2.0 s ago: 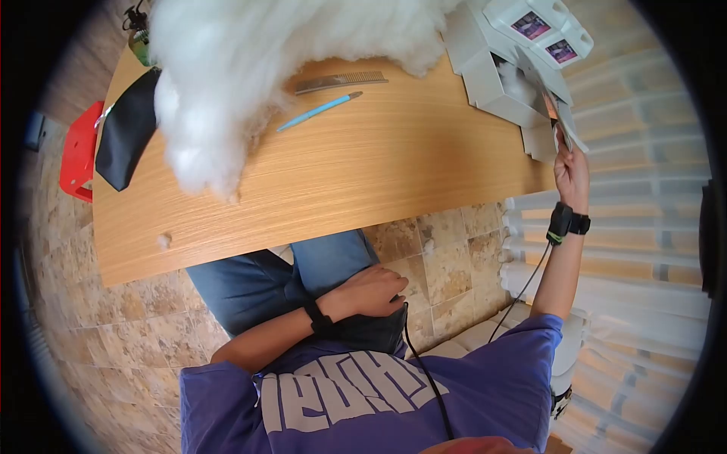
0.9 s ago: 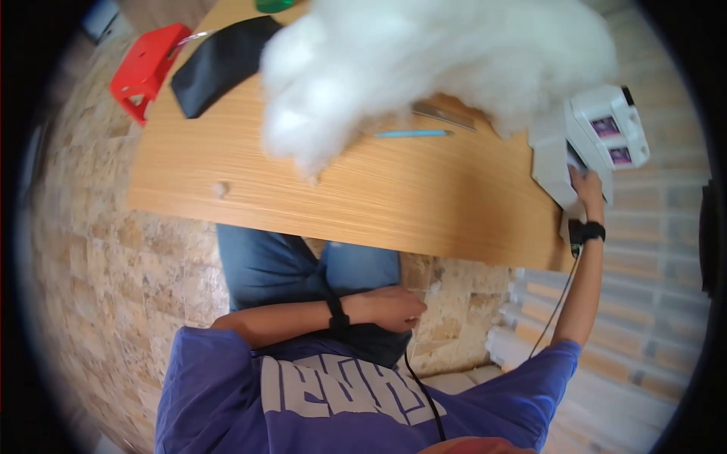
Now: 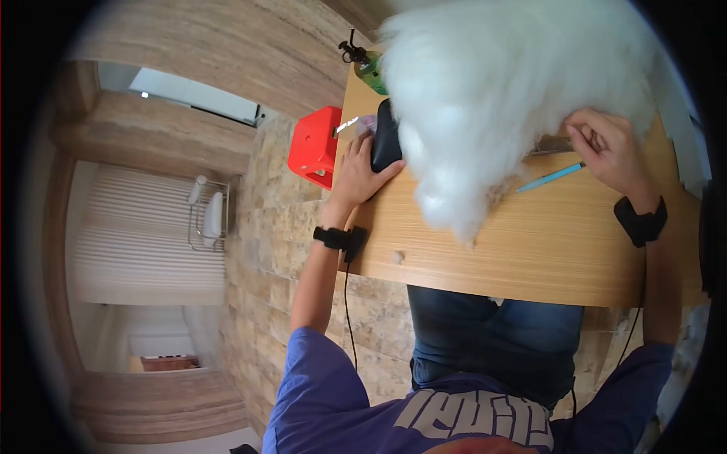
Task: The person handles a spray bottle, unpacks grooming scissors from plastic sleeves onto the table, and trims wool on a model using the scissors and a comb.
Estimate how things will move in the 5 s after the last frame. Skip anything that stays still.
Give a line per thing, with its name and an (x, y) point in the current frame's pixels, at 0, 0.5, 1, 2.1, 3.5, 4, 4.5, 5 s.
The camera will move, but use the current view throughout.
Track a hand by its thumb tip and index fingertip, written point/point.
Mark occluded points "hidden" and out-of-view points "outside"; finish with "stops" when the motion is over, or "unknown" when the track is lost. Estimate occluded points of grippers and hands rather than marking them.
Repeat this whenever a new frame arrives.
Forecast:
black leather pouch: (386, 138) (380, 156) (368, 148) (554, 246) hidden (553, 164) (597, 190) (530, 252)
bunch of scissors in plastic sleeves: hidden hidden hidden hidden hidden (627, 223) (627, 223) (584, 199)
left hand: (399, 164)/(371, 136) (395, 175)/(381, 135) (380, 164)/(364, 117) (522, 244)/(544, 252) unknown
right hand: (574, 128)/(575, 127) (587, 145)/(591, 145) (582, 152)/(587, 152) (636, 224)/(598, 175) unknown

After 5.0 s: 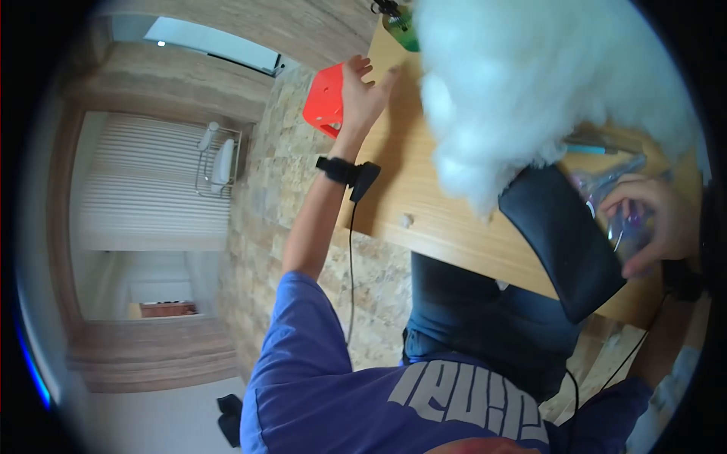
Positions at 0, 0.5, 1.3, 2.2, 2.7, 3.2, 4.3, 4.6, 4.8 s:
green glass spray bottle: (402, 27) (395, 23) (308, 76) (343, 23) (343, 43) (348, 38) (379, 67) (359, 58) (349, 60)
bunch of scissors in plastic sleeves: (613, 202) (617, 197) (656, 197) stops
left hand: (389, 68)/(360, 53) (427, 35)/(402, 18) (420, 81)/(351, 41) (431, 76)/(373, 49) (428, 78)/(376, 46) (430, 75)/(378, 43) (449, 97)/(400, 48) (439, 82)/(387, 45) (426, 71)/(378, 45)
right hand: (626, 278)/(615, 212) (598, 230)/(590, 204) (359, 101)/(314, 73) (417, 87)/(350, 51) (426, 94)/(358, 56) (425, 97)/(383, 56) (407, 45)/(378, 14) (407, 56)/(353, 19) (385, 66)/(322, 22)

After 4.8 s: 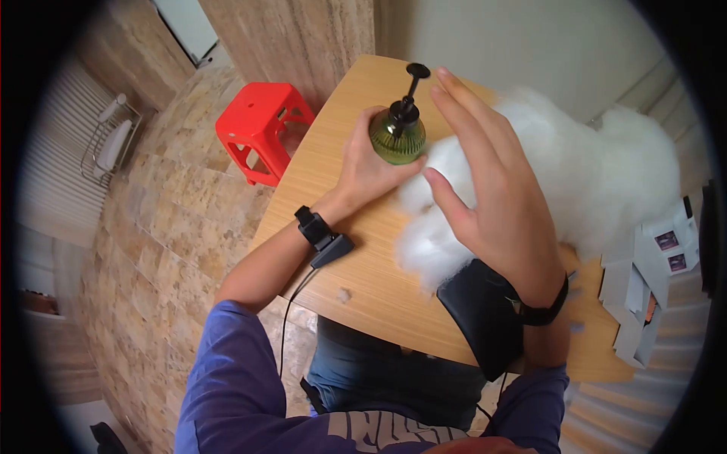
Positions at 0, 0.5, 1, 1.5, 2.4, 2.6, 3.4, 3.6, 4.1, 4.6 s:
green glass spray bottle: (398, 134) (392, 133) (385, 137) (383, 137) (396, 158) (395, 178) (382, 181) (385, 176) (409, 125) (410, 126)
left hand: (423, 159)/(387, 110) (410, 152)/(386, 117) (414, 152)/(387, 123) (415, 153)/(387, 121) (411, 190)/(412, 133) (405, 209)/(415, 157) (414, 190)/(415, 169) (426, 181)/(418, 163) (420, 171)/(411, 143) (428, 174)/(406, 163)
right hand: (443, 171)/(433, 93) (406, 141)/(407, 74) (411, 140)/(402, 95) (415, 148)/(405, 110) (414, 133)/(416, 122) (416, 143)/(420, 133) (415, 155)/(420, 141) (416, 154)/(417, 136) (403, 172)/(410, 143) (416, 181)/(418, 168)

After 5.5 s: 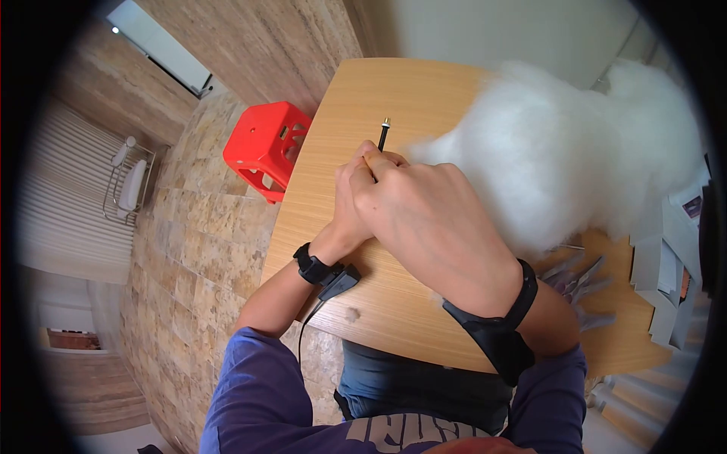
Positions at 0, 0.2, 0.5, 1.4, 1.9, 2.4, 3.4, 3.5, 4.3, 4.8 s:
green glass spray bottle: (383, 137) (384, 137) (397, 131) (393, 131) (390, 139) (389, 142) (375, 167) (383, 160) stops
left hand: (410, 186)/(392, 171) (411, 188)/(393, 162) (422, 190)/(405, 179) (423, 191)/(407, 165) (426, 203)/(413, 177) (419, 205)/(407, 179) (421, 181)/(406, 153) (417, 182)/(401, 153) (418, 199)/(413, 174) (420, 194)/(407, 172)
right hand: (393, 202)/(376, 167) (391, 198)/(377, 168) (389, 184)/(392, 174) (386, 201)/(385, 185) (384, 202)/(389, 194) (385, 208)/(384, 197) (371, 205)/(376, 177) (378, 199)/(377, 176) (381, 212)/(381, 205) (387, 191)/(393, 178)

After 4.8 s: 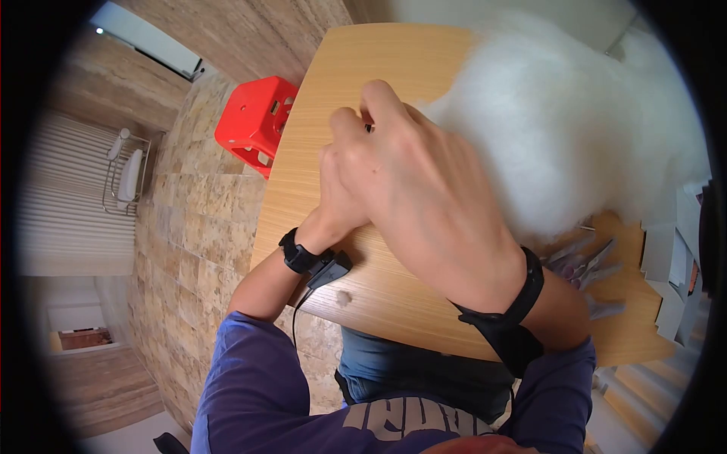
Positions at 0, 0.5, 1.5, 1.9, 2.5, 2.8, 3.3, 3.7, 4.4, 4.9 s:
green glass spray bottle: (369, 128) (360, 169) (382, 159) (383, 161) (377, 153) (376, 154) (362, 139) (363, 168) (382, 176) (391, 93)
left hand: (411, 166)/(395, 141) (403, 152)/(384, 134) (398, 152)/(386, 144) (400, 147)/(394, 149) (398, 144)/(379, 152) (395, 143)/(373, 153) (405, 167)/(381, 144) (405, 154)/(384, 132) (398, 164)/(384, 158) (405, 193)/(401, 171)
right hand: (364, 166)/(370, 150) (357, 165)/(365, 152) (375, 235)/(345, 140) (383, 230)/(350, 146) (384, 219)/(370, 161) (384, 219)/(368, 166) (357, 177)/(371, 159) (352, 156)/(373, 139) (259, 176)/(289, 147) (246, 173)/(267, 157)

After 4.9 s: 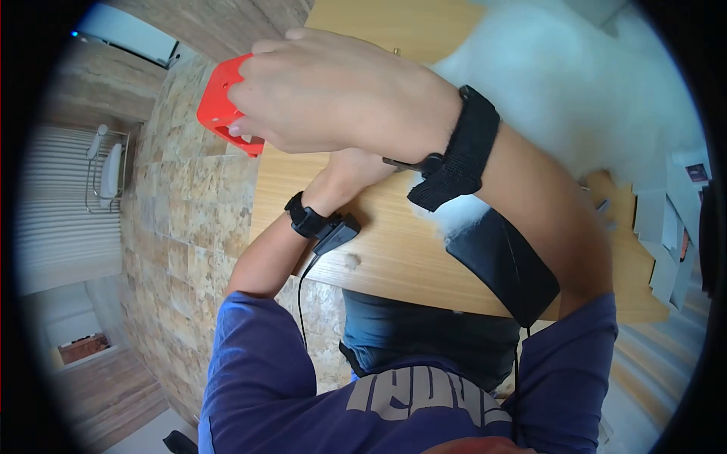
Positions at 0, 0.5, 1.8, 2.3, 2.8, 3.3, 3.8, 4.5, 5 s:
green glass spray bottle: (396, 53) hidden (394, 145) (391, 126) (393, 146) (401, 161) (388, 127) stops
left hand: (412, 150)/(407, 129) (417, 147)/(406, 127) (409, 118)/(398, 109) (413, 112)/(397, 95) (420, 131)/(411, 105) (416, 126)/(410, 108) (411, 110)/(398, 101) (404, 107)/(393, 111) (407, 106)/(392, 109)
right hand: (255, 128)/(277, 112) (245, 151)/(298, 132) (368, 97)/(379, 88) (319, 60)/(370, 43) (234, 129)/(268, 89) (247, 150)/(290, 107) (336, 11)/(359, 7) (488, 23)/(507, 16) (449, 99)/(469, 72)

